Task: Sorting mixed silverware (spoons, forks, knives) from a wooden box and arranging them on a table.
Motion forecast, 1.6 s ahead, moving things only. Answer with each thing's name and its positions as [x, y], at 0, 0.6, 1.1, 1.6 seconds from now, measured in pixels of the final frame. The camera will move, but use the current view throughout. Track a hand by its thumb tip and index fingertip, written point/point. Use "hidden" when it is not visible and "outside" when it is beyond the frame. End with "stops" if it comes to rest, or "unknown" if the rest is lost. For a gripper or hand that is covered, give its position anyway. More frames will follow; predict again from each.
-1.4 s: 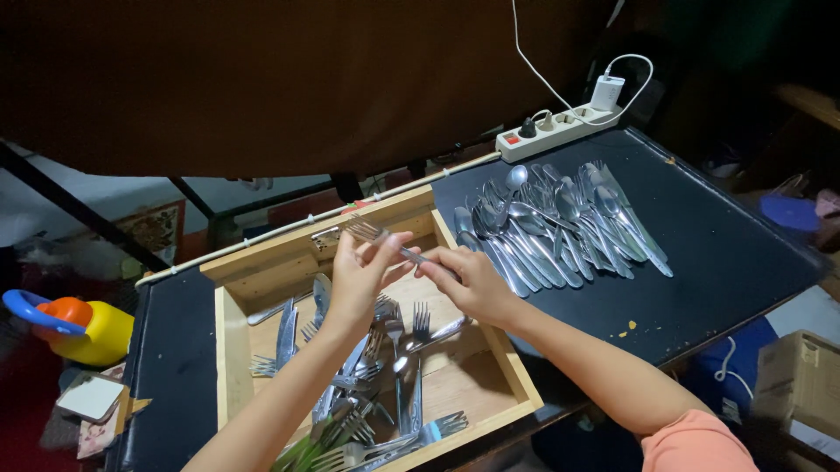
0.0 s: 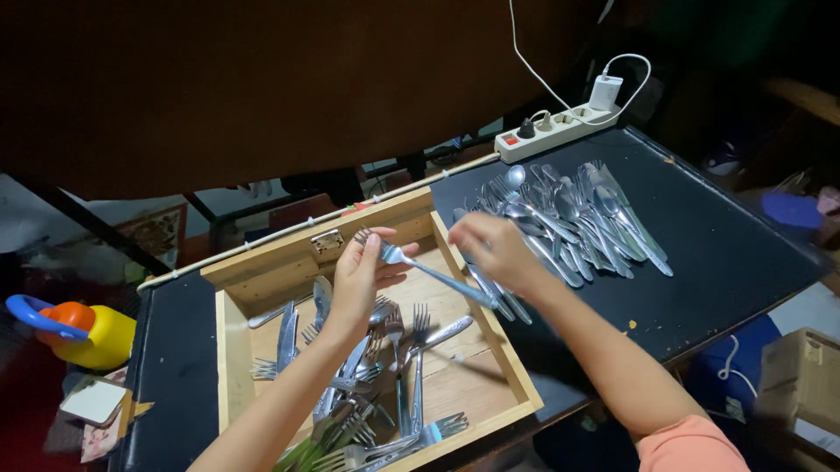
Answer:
silver metal fork: [427, 270] [479, 248] hidden hidden
left hand: [370, 236]/[389, 233] [426, 274]/[424, 254] [399, 305]/[378, 260] [397, 311]/[379, 303]
right hand: [453, 233]/[452, 242] [467, 230]/[459, 245] [534, 216]/[543, 219] [502, 215]/[505, 199]

